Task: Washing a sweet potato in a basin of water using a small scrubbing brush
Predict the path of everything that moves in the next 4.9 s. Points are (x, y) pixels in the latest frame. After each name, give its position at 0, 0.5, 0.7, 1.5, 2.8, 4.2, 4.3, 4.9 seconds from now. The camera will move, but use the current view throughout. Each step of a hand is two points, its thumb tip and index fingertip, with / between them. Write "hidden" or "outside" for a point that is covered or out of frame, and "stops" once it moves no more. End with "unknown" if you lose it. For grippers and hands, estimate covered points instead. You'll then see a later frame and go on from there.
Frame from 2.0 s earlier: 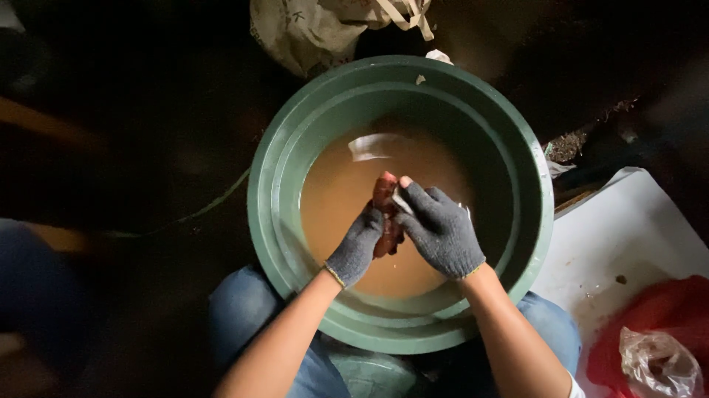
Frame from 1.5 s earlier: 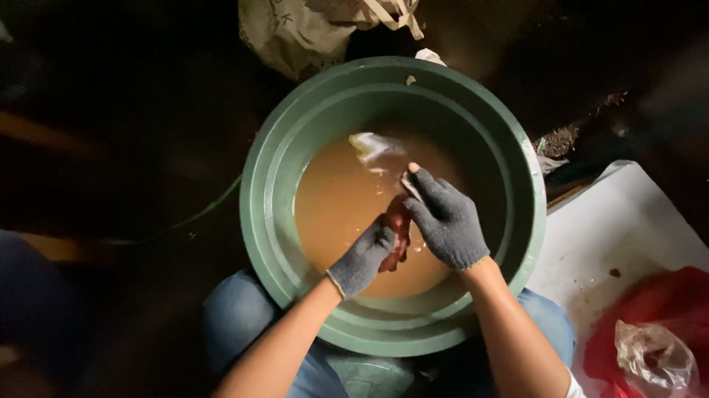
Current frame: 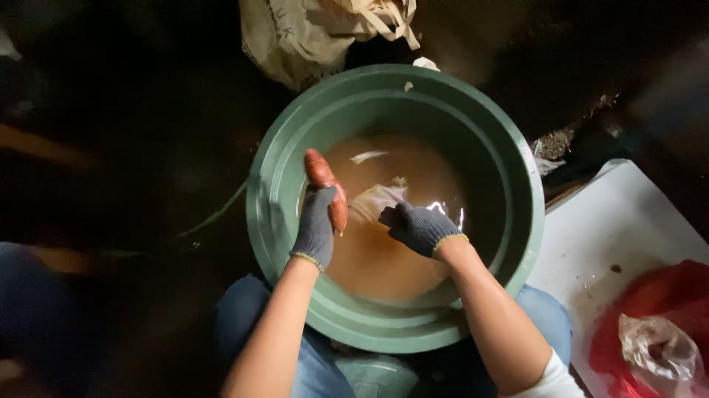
reddish sweet potato: (328, 189) (365, 211) (366, 216) (354, 224) (359, 231) stops
left hand: (330, 190)/(335, 177) (363, 222)/(352, 212) (361, 231)/(352, 221) (356, 232)/(338, 217) (350, 239)/(343, 218) (348, 250)/(344, 232) (351, 249)/(350, 229) (360, 248)/(347, 235)
right hand: (384, 233)/(394, 213) (393, 233)/(405, 224) (391, 236)/(402, 228) (395, 236)/(405, 231) (400, 221)/(407, 221) (389, 225)/(405, 219) (390, 225)/(405, 219) (404, 223)/(408, 223)

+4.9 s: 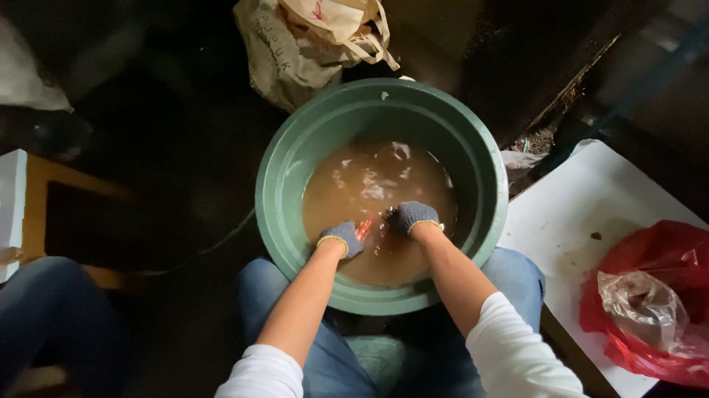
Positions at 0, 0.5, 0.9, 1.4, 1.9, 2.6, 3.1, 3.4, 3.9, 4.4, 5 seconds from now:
reddish sweet potato: (361, 231) (359, 197) (353, 197) (356, 201) (356, 202) (360, 214) (349, 198) (351, 192) (349, 193) (344, 196) (352, 198)
small scrubbing brush: (391, 216) (386, 180) (387, 189) (373, 180) (371, 205) (381, 179) (364, 191) (365, 188) (353, 199) (350, 219) (369, 184)
left hand: (360, 241)/(349, 234) (363, 218)/(344, 194) (366, 218)/(350, 202) (365, 218)/(351, 202) (365, 219)/(356, 199) (351, 240)/(349, 209) (337, 193)/(345, 195) (349, 178)/(360, 174) (332, 190)/(347, 189) (321, 191)/(340, 190) (325, 192)/(361, 187)
right hand: (394, 214)/(400, 216) (381, 199)/(398, 191) (378, 209)/(392, 202) (364, 200)/(378, 191) (370, 223)/(375, 206) (375, 198)/(387, 179) (366, 208)/(370, 190) (365, 205)/(373, 184) (358, 210)/(362, 194) (355, 229)/(357, 211) (368, 200)/(375, 183)

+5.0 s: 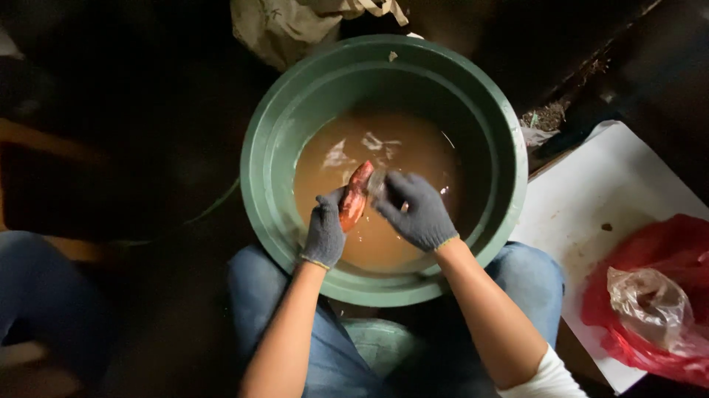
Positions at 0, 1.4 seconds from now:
left hand: (322, 193)/(364, 181) (338, 192)/(352, 206)

